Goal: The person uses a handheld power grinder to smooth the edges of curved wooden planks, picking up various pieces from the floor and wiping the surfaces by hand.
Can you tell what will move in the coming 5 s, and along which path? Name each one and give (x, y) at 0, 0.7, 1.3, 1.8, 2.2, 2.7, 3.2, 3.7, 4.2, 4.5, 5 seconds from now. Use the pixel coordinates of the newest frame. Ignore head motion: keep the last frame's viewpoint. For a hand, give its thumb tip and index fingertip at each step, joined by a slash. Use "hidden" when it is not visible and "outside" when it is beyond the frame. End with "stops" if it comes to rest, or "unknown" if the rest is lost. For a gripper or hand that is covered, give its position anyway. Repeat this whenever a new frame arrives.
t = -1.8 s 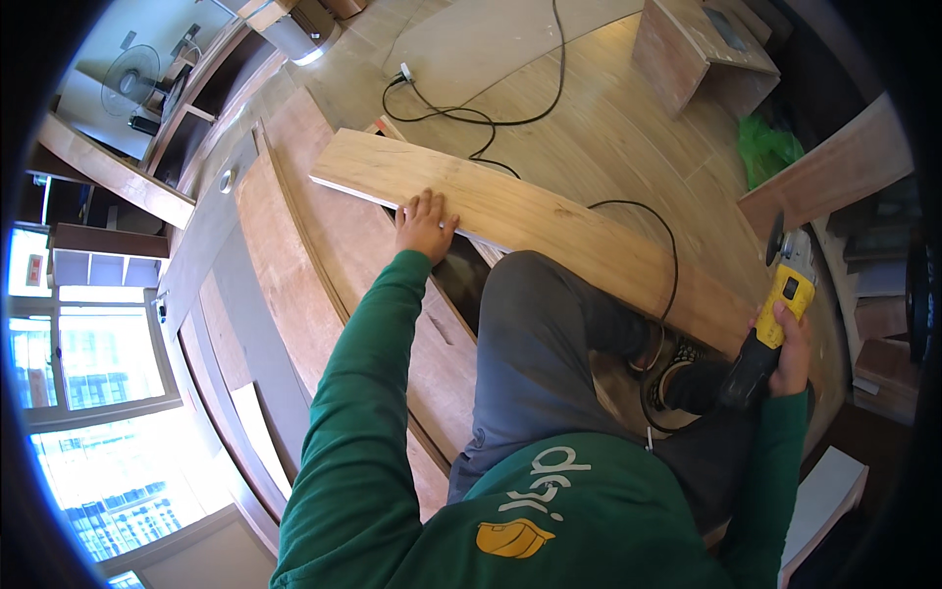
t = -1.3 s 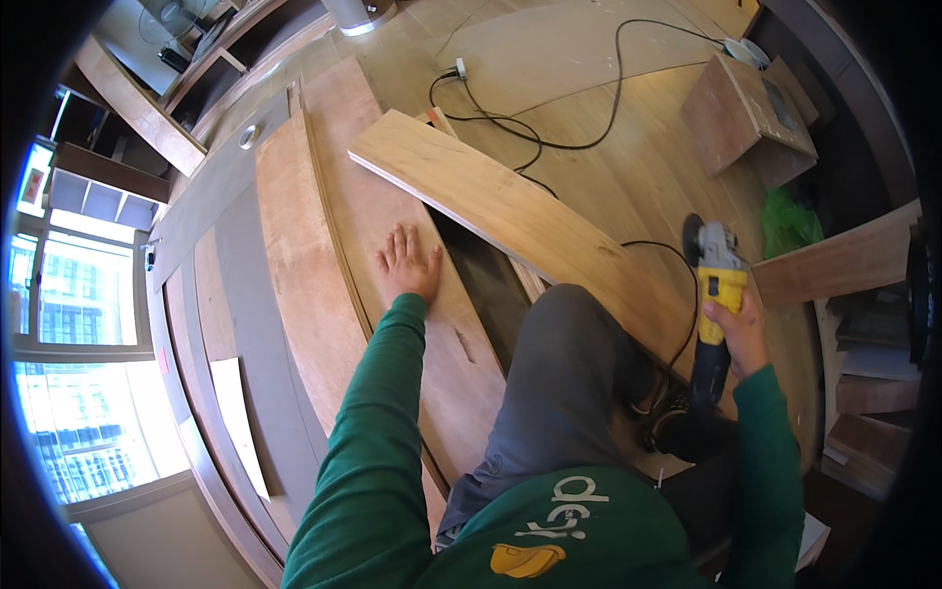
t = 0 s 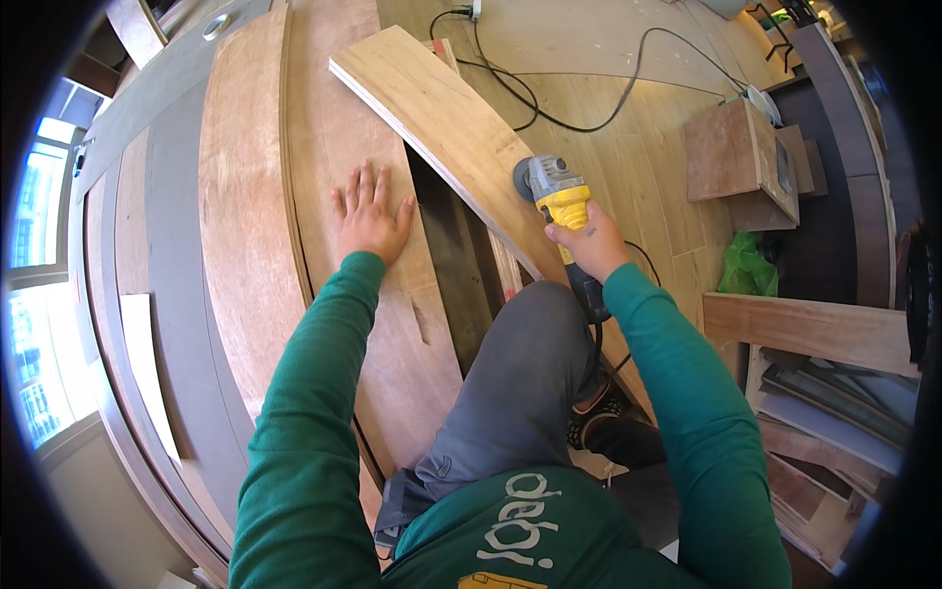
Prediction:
yellow and black corded angle grinder: (562, 209) (559, 205) (557, 202) (551, 202) (553, 204) (552, 198) (567, 200) (545, 199) (547, 199) (564, 197) (562, 200)

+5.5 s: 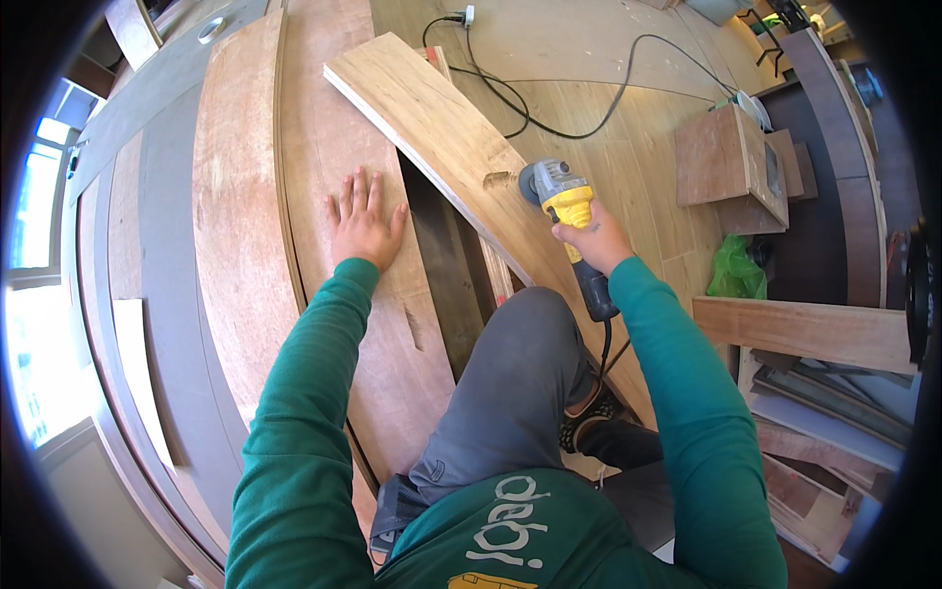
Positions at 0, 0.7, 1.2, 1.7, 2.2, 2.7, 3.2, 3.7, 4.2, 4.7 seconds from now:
yellow and black corded angle grinder: (570, 211) (546, 203) (680, 274) (749, 433) (750, 454) (751, 456) (754, 451) (750, 453) stops
right hand: (557, 228)/(573, 211) (533, 225)/(551, 203) (674, 267)/(675, 262) (762, 426)/(746, 421) (760, 451)/(747, 444) (761, 452)/(749, 447) (766, 447)/(753, 443) (763, 452)/(749, 442) stops

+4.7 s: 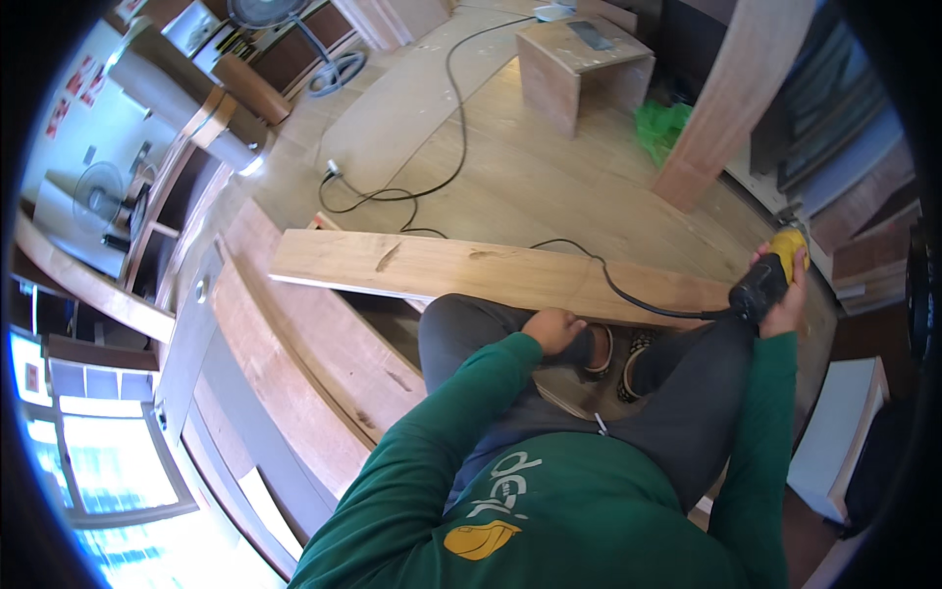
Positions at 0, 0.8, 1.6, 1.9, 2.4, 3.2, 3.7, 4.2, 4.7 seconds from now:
right hand: (799, 246)/(772, 243) (788, 239)/(767, 239) (779, 243)/(757, 242) unknown

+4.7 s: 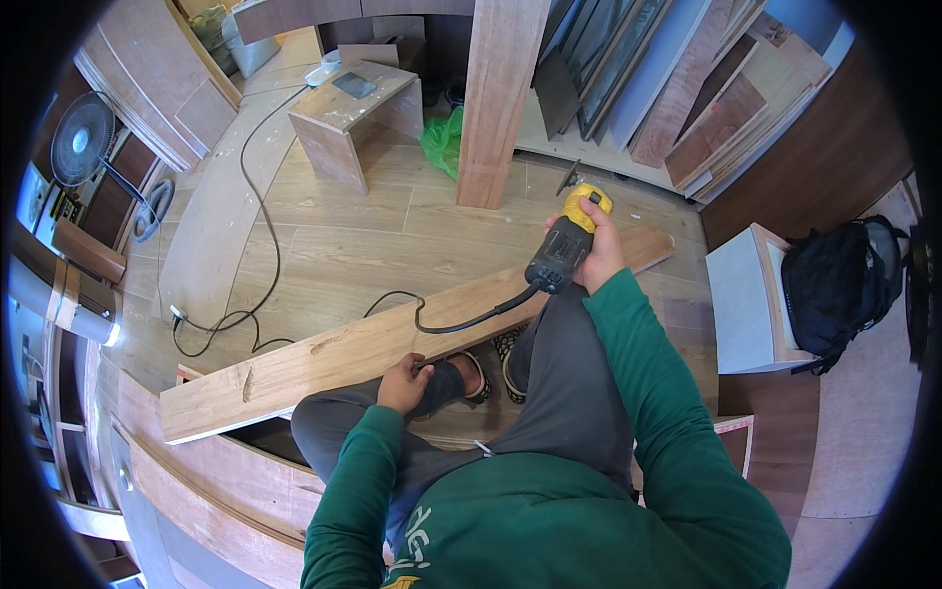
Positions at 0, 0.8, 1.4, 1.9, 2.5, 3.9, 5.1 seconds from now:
yellow and black corded angle grinder: (578, 222) (578, 221) (577, 219) (574, 221) (495, 216) (352, 259) (389, 288)
left hand: (430, 369)/(420, 359) (428, 365)/(422, 360) (456, 342)/(453, 348) (460, 244)/(438, 269) (483, 93)/(450, 98) (349, 202)/(332, 208) (445, 285)/(444, 277)
right hand: (583, 198)/(565, 208) (581, 199)/(565, 209) (580, 196)/(560, 205) (589, 199)/(570, 203) (572, 199)/(544, 214) unknown

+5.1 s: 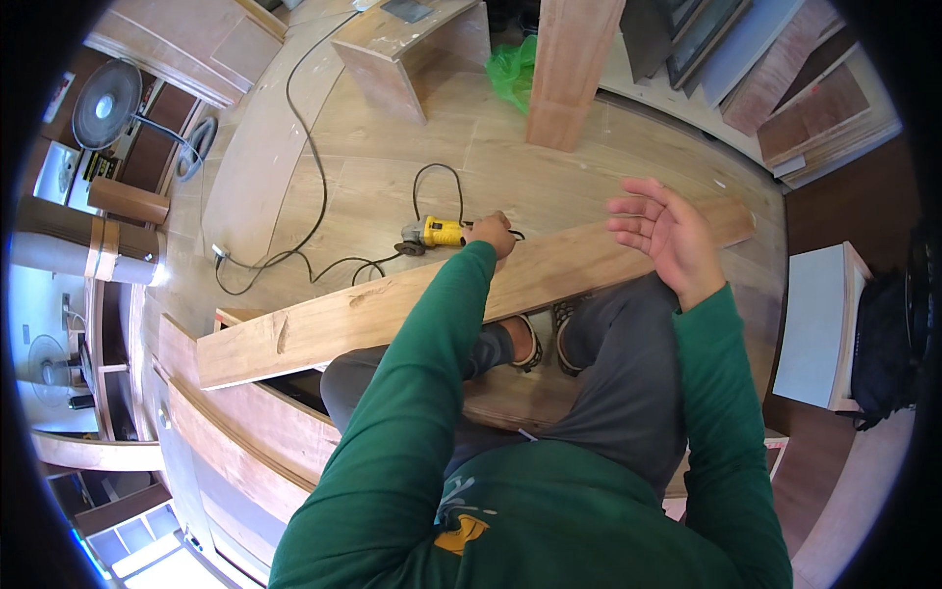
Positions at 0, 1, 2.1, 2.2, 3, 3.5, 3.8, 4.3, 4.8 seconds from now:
left hand: (506, 236)/(506, 225) (478, 287)/(490, 302) (508, 319)/(501, 323) (507, 320)/(499, 325) (541, 398)/(544, 382) outside outside outside unknown
right hand: (656, 179)/(628, 187) (655, 173)/(632, 175) (640, 185)/(630, 183) (636, 185)/(627, 184) (626, 192)/(614, 196) stops

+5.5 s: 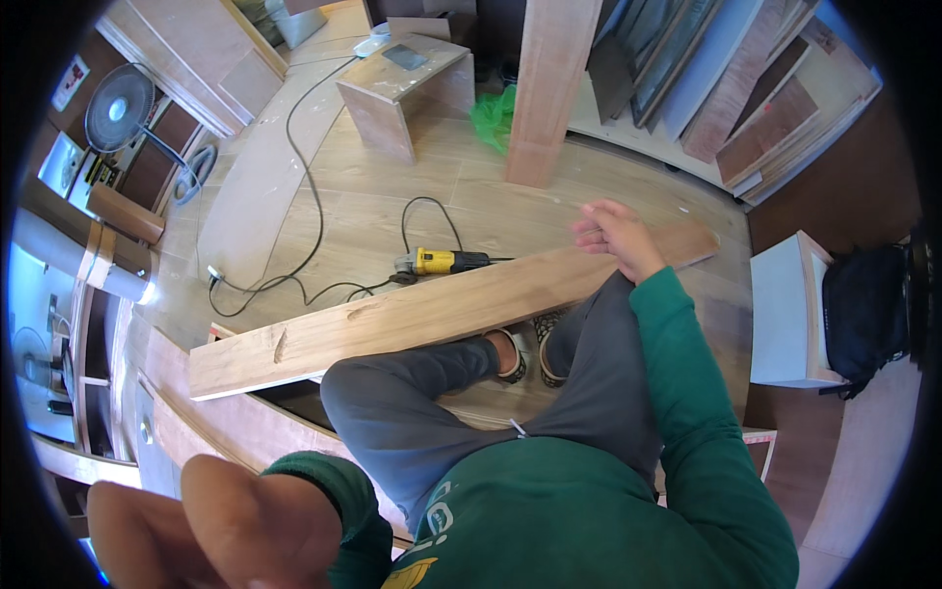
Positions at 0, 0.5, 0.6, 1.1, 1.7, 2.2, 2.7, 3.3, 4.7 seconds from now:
right hand: (587, 206)/(582, 213) (586, 207)/(581, 213) (590, 207)/(585, 211) (591, 204)/(586, 210) (592, 201)/(586, 207) (597, 202)/(592, 206) (592, 203)/(589, 207) (584, 212)/(580, 216) (577, 254)/(588, 257)

